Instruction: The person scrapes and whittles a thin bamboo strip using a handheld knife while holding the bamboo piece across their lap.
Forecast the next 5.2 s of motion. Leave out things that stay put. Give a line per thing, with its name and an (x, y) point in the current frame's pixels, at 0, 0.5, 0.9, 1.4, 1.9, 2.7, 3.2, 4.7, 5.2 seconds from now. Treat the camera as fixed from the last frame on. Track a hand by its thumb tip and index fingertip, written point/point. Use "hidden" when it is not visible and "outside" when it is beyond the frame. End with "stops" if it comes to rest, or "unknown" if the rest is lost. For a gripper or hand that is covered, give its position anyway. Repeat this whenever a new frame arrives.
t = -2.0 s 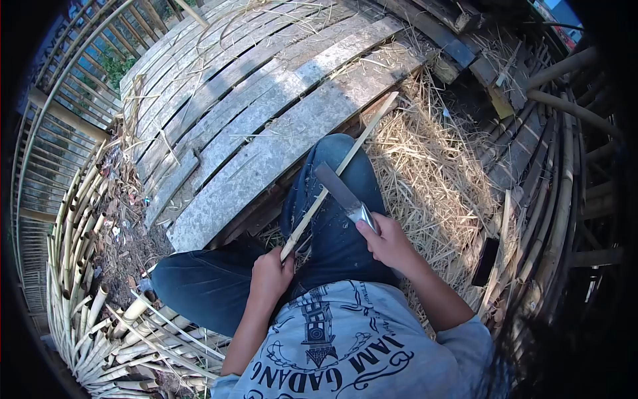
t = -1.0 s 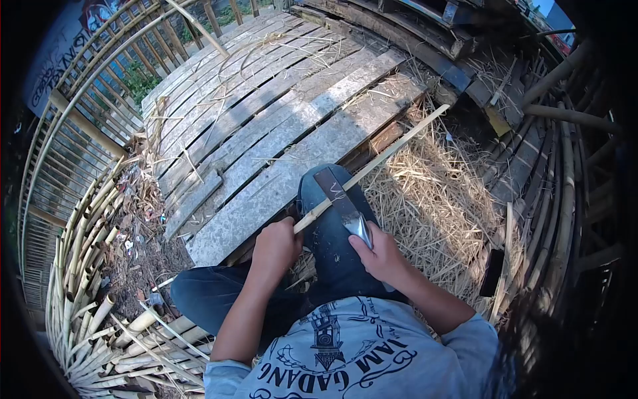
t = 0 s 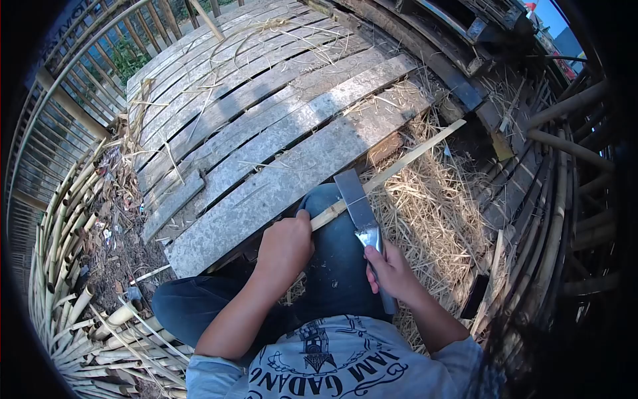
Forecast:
broad-bladed metal knife: (367, 229) (370, 229) (366, 238) (368, 240) (365, 241) (368, 223) (372, 226) (370, 218) (379, 181)
left hand: (301, 231)/(298, 228) (304, 236)/(300, 229) (305, 236)/(301, 230) (305, 233)/(302, 229) (304, 235)/(302, 229) (317, 243)/(307, 230) (299, 248)/(290, 245) (306, 250)/(288, 259) (297, 260)/(292, 273)
right hand: (367, 245)/(365, 257) (370, 247)/(365, 261) (368, 252)/(365, 269) (368, 257)/(366, 270) (366, 257)/(364, 272) (361, 244)/(364, 251) (363, 251)/(364, 254) (362, 242)/(362, 247) (378, 212)/(385, 203)

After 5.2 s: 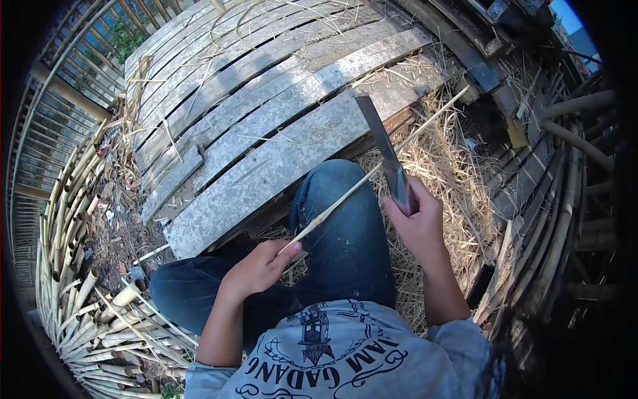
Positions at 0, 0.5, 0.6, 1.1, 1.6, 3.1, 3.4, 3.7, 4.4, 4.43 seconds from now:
broad-bladed metal knife: (391, 162) (369, 214) (371, 212) (403, 194) (384, 194) (391, 189) (385, 187) (377, 190) (402, 149) (404, 150)
left hand: (298, 245)/(293, 258) (315, 254)/(304, 266) (313, 254)/(303, 267) (317, 256)/(308, 267) (320, 255)/(311, 267) stops
right hand: (388, 196)/(396, 186) (392, 219)/(398, 209) (391, 215)/(398, 206) (415, 208)/(420, 201) (402, 205)/(405, 196) (404, 198)/(412, 192) (401, 210)/(407, 203) (400, 204)/(404, 199) (416, 160)/(421, 158) (414, 163)/(419, 161)

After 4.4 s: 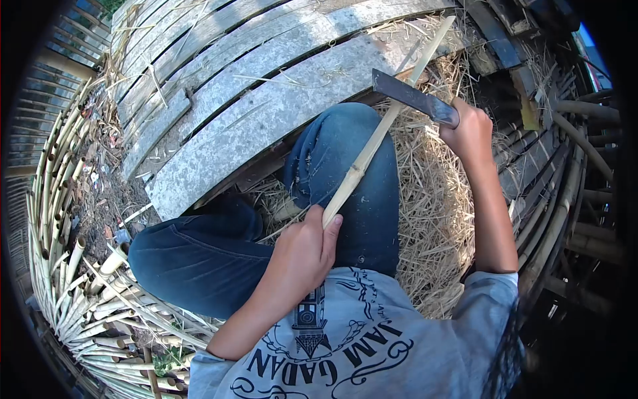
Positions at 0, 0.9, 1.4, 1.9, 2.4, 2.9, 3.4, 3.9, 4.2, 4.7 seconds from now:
thin bamboo strip: (383, 128) (378, 138) (384, 132) (380, 140) (388, 135) (394, 136) (387, 138) (384, 140) (389, 143) (391, 142)
broad-bladed metal knife: (429, 105) (398, 127) (425, 121) (452, 66) (449, 69) (444, 94) (375, 183) (380, 170) (419, 125) (412, 141)
left hand: (335, 220)/(322, 229) (328, 233)/(317, 242) (327, 235)/(317, 244) (323, 241)/(312, 249) (313, 245)/(304, 252) (320, 245)/(311, 252) (319, 244)/(313, 261) (322, 243)/(319, 265) (323, 247)/(321, 263) (326, 245)/(321, 260)
right hand: (439, 121)/(445, 119) (427, 140)/(434, 138) (445, 118)/(451, 113) (468, 86)/(472, 84) (460, 94)/(467, 88) (463, 106)/(471, 103) (382, 205)/(411, 186) (386, 190)/(422, 168) (422, 144)/(451, 142) (413, 161)/(448, 152)

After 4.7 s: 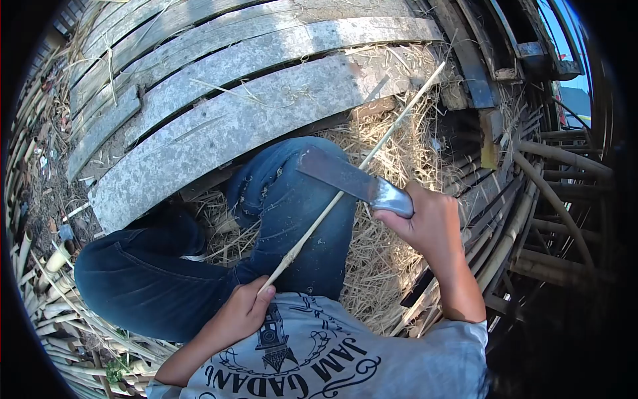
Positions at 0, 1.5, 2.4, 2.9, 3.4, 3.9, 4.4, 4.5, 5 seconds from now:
thin bamboo strip: (349, 184) (348, 186) (346, 180) (353, 190) (351, 193) (349, 187) (344, 163) (348, 163) (351, 160)
broad-bladed metal knife: (373, 191) (451, 123) (363, 204) (412, 190) (454, 146) (366, 200) (359, 193) (324, 212) (361, 185)
left hand: (273, 286)/(268, 297) (261, 291)/(256, 299) (281, 277)/(277, 301) (288, 280)/(280, 293) (282, 281)/(273, 289) (286, 271)/(273, 273) (274, 270)/(268, 273) (272, 268)/(266, 272) (275, 271)/(268, 284)
right hand: (372, 214)/(409, 205) (446, 128)/(447, 150) (360, 224)/(391, 197) (409, 218)/(414, 215) (451, 151)/(450, 173) (359, 211)/(390, 192) (355, 214)/(384, 200) (330, 235)/(365, 217) (359, 206)/(386, 194)

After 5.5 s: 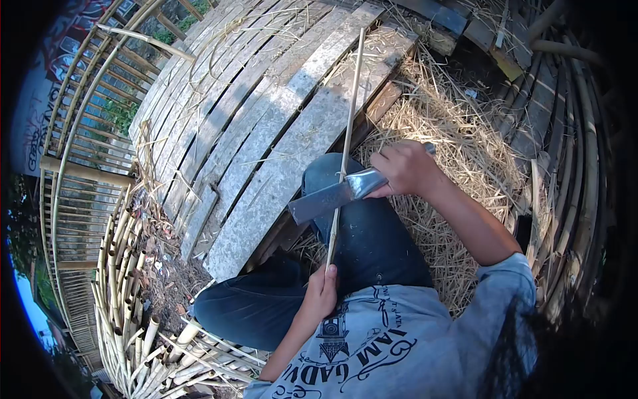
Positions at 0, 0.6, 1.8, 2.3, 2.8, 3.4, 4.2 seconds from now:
thin bamboo strip: (346, 157) (345, 156) (349, 184) (331, 200) (322, 218) (307, 232) (318, 228)
broad-bladed metal knife: (351, 189) (358, 180) (375, 176) (383, 165) (377, 172) (374, 169) (373, 162)
left hand: (329, 264)/(335, 279) (329, 265)/(336, 282) (310, 268)/(307, 286) (283, 293)/(282, 313) (274, 311)/(274, 324) (261, 317)/(260, 329) (266, 313)/(265, 325)
right hand: (364, 193)/(381, 163) (371, 175)/(384, 147) (380, 192)/(393, 184) (381, 177)/(395, 177) (376, 185)/(394, 181) (371, 184)/(388, 176) (374, 179)/(391, 174)

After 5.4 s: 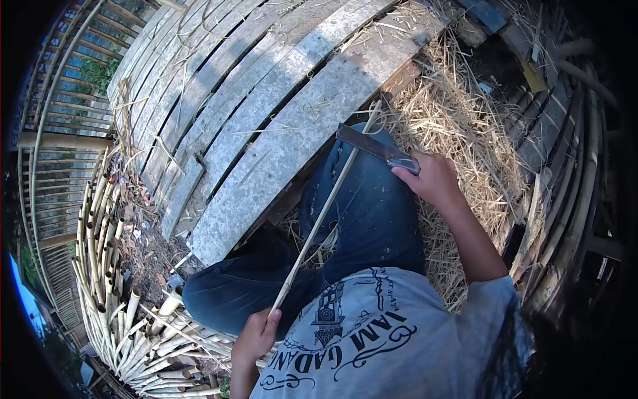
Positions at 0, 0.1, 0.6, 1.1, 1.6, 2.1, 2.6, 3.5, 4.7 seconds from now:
broad-bladed metal knife: (388, 154) (393, 140) (396, 133) (380, 164) (387, 148) (382, 146) (391, 136) (398, 123) (389, 150)
right hand: (392, 170)/(410, 165) (397, 157)/(416, 157) (395, 160)/(412, 160) (387, 180)/(407, 177) (390, 164)/(411, 162) (387, 158)/(411, 157) (393, 150)/(414, 155) (399, 140)/(422, 150) (397, 164)/(424, 166)

